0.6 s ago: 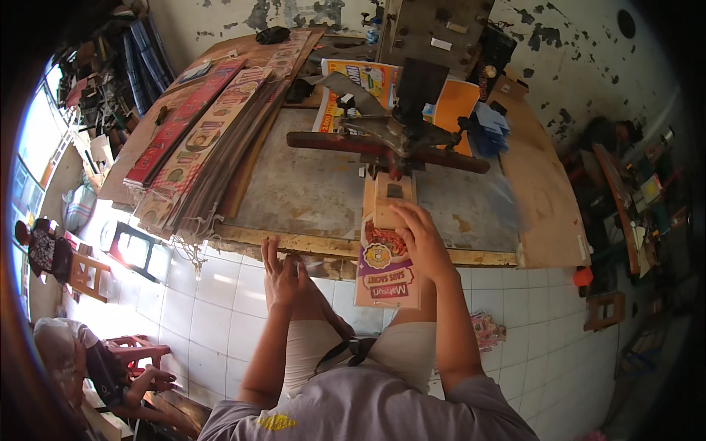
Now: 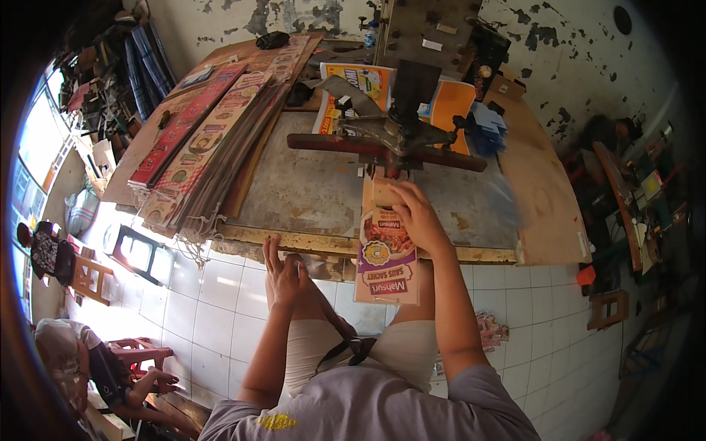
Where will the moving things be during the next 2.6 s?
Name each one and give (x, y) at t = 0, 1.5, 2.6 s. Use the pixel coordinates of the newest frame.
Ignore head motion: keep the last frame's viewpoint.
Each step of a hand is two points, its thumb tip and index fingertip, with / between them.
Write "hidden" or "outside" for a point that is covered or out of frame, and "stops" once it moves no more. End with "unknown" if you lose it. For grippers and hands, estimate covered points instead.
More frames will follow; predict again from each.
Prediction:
right hand: (397, 207)/(392, 187) (396, 216)/(391, 193) (396, 225)/(389, 201)

